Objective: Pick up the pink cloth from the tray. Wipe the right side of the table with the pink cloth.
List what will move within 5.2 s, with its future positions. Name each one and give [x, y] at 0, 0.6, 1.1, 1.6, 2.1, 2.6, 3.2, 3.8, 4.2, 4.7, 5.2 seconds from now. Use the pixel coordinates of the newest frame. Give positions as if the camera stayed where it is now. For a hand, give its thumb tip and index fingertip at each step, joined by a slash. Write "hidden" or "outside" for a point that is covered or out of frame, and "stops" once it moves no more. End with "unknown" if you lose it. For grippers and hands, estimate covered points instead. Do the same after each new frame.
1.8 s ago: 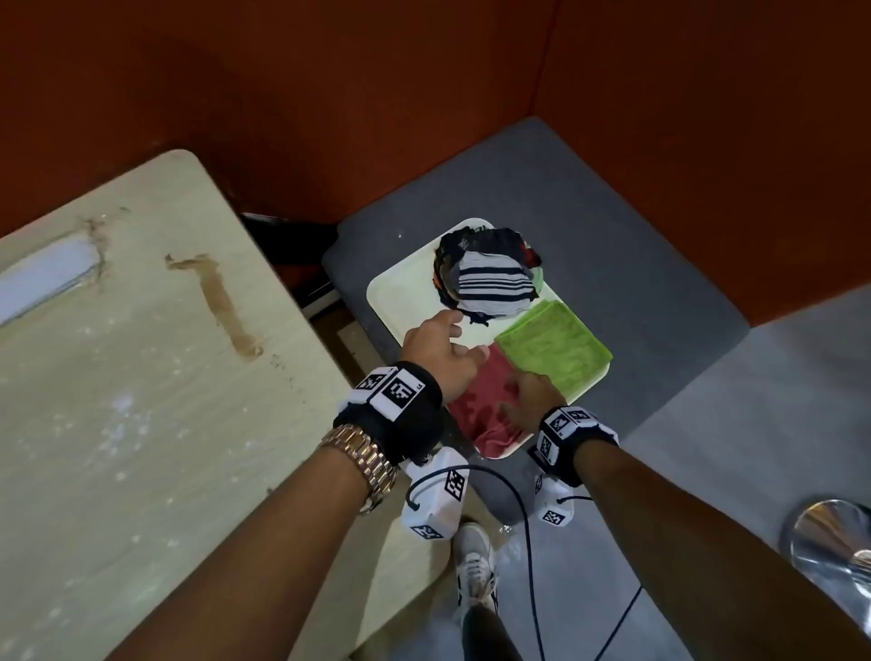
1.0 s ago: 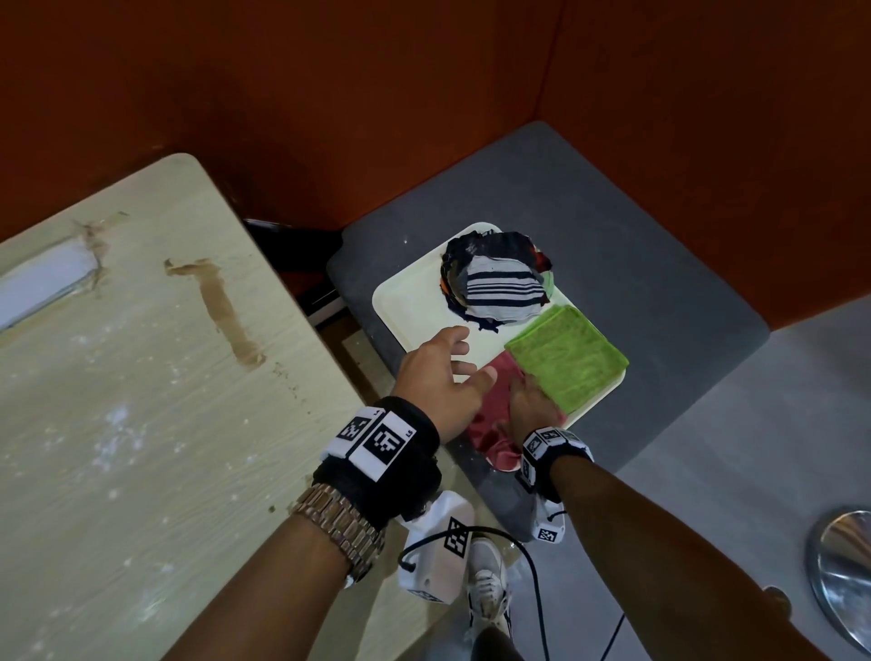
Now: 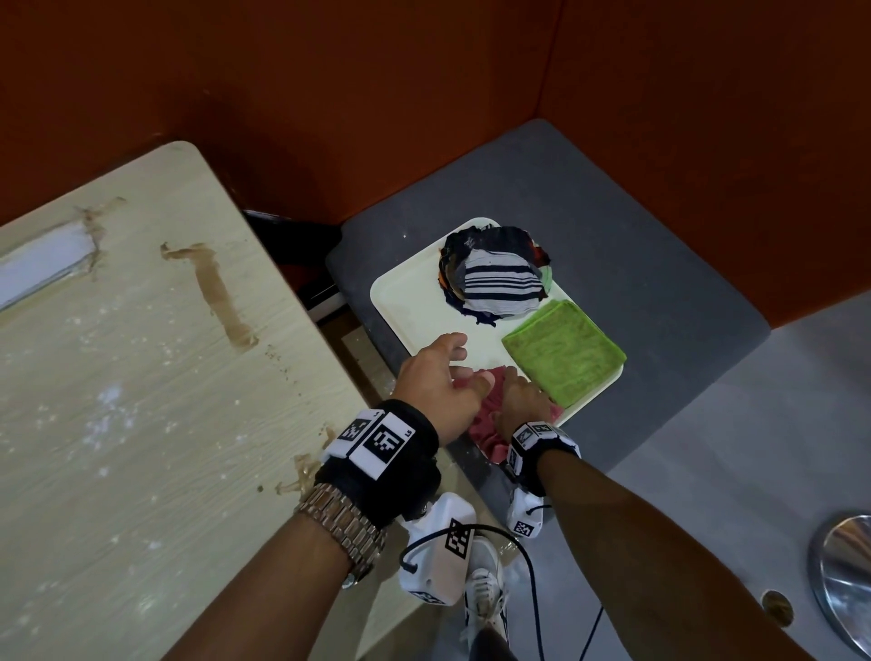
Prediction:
pink cloth: [491, 414] [489, 411] [514, 391] [508, 395] [420, 387] [268, 498] outside [97, 604] [154, 487] [168, 318] [149, 226]
left hand: [489, 371]/[466, 331] [479, 375]/[453, 324] [475, 374]/[450, 323] [480, 385]/[454, 334] [400, 390]/[387, 353] [231, 482]/[229, 442] [86, 658]/[56, 619] [53, 634]/[66, 588] [55, 643]/[54, 589] [66, 578]/[52, 520] [47, 598]/[34, 533]
right hand: [494, 415]/[509, 377] [498, 415]/[509, 400] [526, 393]/[505, 361] [514, 370]/[490, 350] [441, 354]/[406, 322] [263, 461]/[250, 432] outside/[128, 577] [120, 657]/[105, 590] [202, 505]/[129, 459] [187, 328]/[167, 308] [177, 243]/[144, 224]

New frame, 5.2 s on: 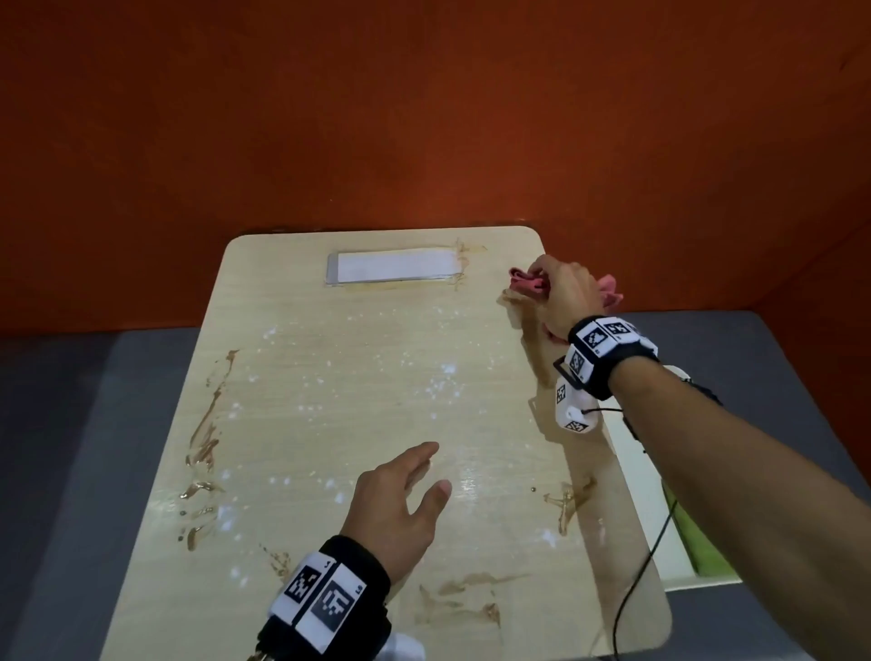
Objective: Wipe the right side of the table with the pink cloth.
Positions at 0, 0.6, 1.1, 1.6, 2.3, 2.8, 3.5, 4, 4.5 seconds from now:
pink cloth: [536, 285] [521, 288] [533, 304] [534, 302] [530, 311] [541, 303] [537, 322] [536, 305] [548, 292]
left hand: [445, 480]/[435, 436] [424, 498]/[418, 454] [418, 512]/[416, 465] [422, 513]/[416, 467] [450, 525]/[450, 479] [456, 523]/[447, 479] [460, 528]/[452, 483] stops
right hand: [538, 300]/[529, 280] [534, 294]/[519, 287] [548, 307]/[530, 308] [547, 306]/[528, 307] [544, 316]/[532, 323] [541, 310]/[536, 309] [535, 330]/[544, 332] [543, 312]/[537, 313] [552, 301]/[545, 304]

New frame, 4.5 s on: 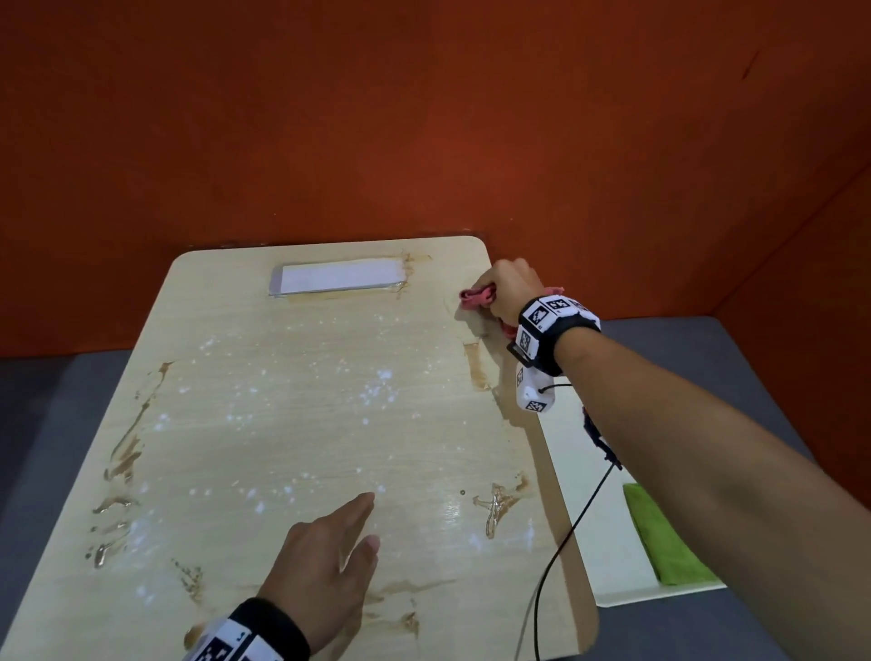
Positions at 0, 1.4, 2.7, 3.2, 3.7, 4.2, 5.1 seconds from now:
pink cloth: [483, 296] [464, 326] [450, 296] [458, 309] [454, 312] [472, 318] [477, 344]
left hand: [376, 530]/[377, 482] [375, 533]/[377, 479] [372, 545]/[382, 492] [377, 534]/[382, 486] [380, 471]/[378, 432] [377, 455]/[373, 418] [368, 461]/[374, 424]
right hand: [488, 304]/[481, 308] [474, 328]/[458, 332] [464, 302]/[457, 308] [465, 316]/[453, 317] [462, 320]/[455, 323] [480, 323]/[466, 324] [485, 352]/[471, 350]

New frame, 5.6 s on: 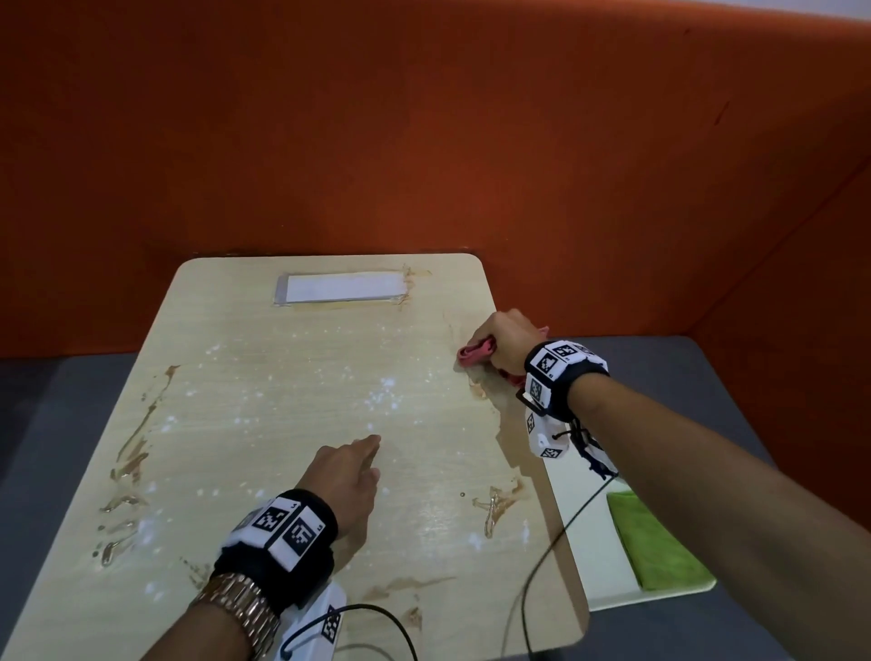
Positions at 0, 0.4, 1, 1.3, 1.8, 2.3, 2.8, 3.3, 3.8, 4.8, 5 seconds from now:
pink cloth: [480, 352] [482, 371] [477, 354] [479, 376] [483, 374] [483, 365] [487, 389] [495, 406] [498, 394] [500, 372] [492, 368]
left hand: [373, 462]/[378, 428] [372, 462]/[375, 429] [381, 460]/[371, 421] [374, 461]/[365, 417] [376, 481]/[366, 438] [377, 476]/[370, 439] [374, 473]/[373, 444] [372, 474]/[374, 453] [371, 475]/[373, 452] [368, 476]/[373, 442] [368, 479]/[375, 454]
right hand: [493, 355]/[471, 357] [501, 376]/[483, 385] [487, 366]/[469, 363] [492, 383]/[482, 389] [493, 385]/[477, 381] [486, 375]/[475, 371] [503, 392]/[481, 391] [504, 411]/[485, 411] [508, 403]/[495, 405] [514, 372]/[499, 380] [507, 376]/[498, 380]

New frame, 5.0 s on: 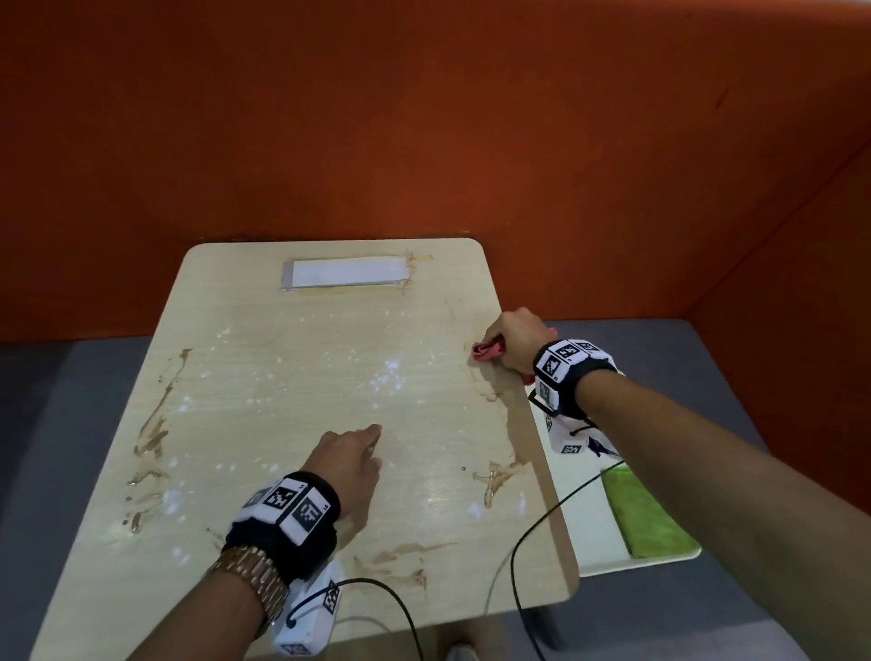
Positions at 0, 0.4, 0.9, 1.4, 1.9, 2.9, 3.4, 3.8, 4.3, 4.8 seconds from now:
pink cloth: [491, 350] [499, 394] [491, 392] [500, 382] [492, 375] [471, 350] [482, 399] [488, 398] [489, 393] [493, 413]
right hand: [506, 358]/[497, 362] [514, 392]/[508, 401] [500, 399]/[501, 405] [498, 392]/[527, 347] [500, 410]/[497, 369] [494, 357]/[494, 358] [506, 406]/[493, 402] [506, 400]/[489, 387] [502, 381]/[480, 375] [501, 428]/[492, 406]

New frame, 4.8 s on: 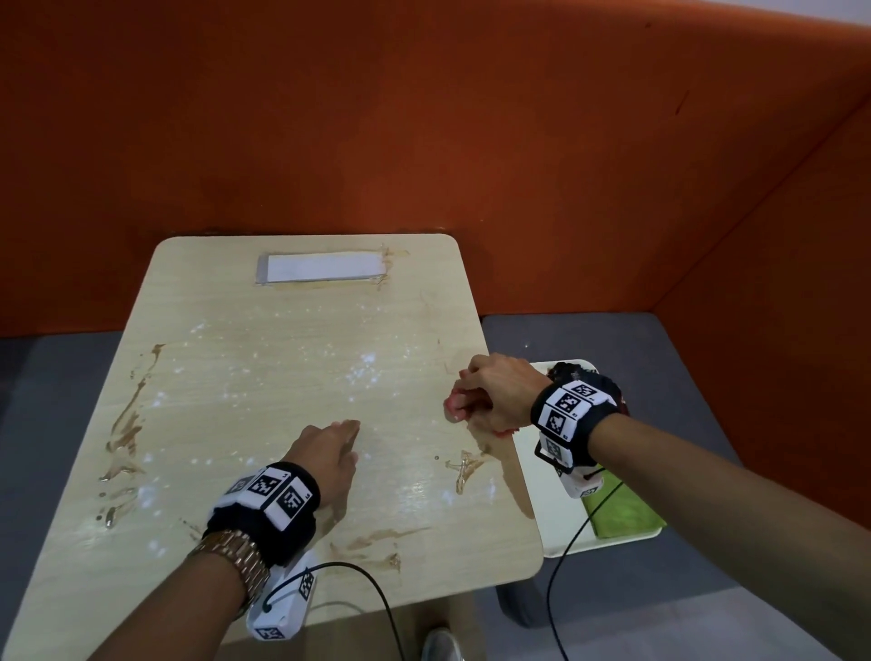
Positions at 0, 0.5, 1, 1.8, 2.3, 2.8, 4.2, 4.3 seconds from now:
pink cloth: [465, 405] [470, 375] [473, 411] [472, 414] [462, 388] [468, 388] [485, 421] [479, 435]
right hand: [472, 419]/[465, 398] [477, 370]/[474, 369] [477, 410]/[473, 404] [483, 412]/[489, 422] [476, 401]/[467, 397] [474, 391]/[459, 370] [500, 439]/[480, 439] [497, 454]/[480, 455]

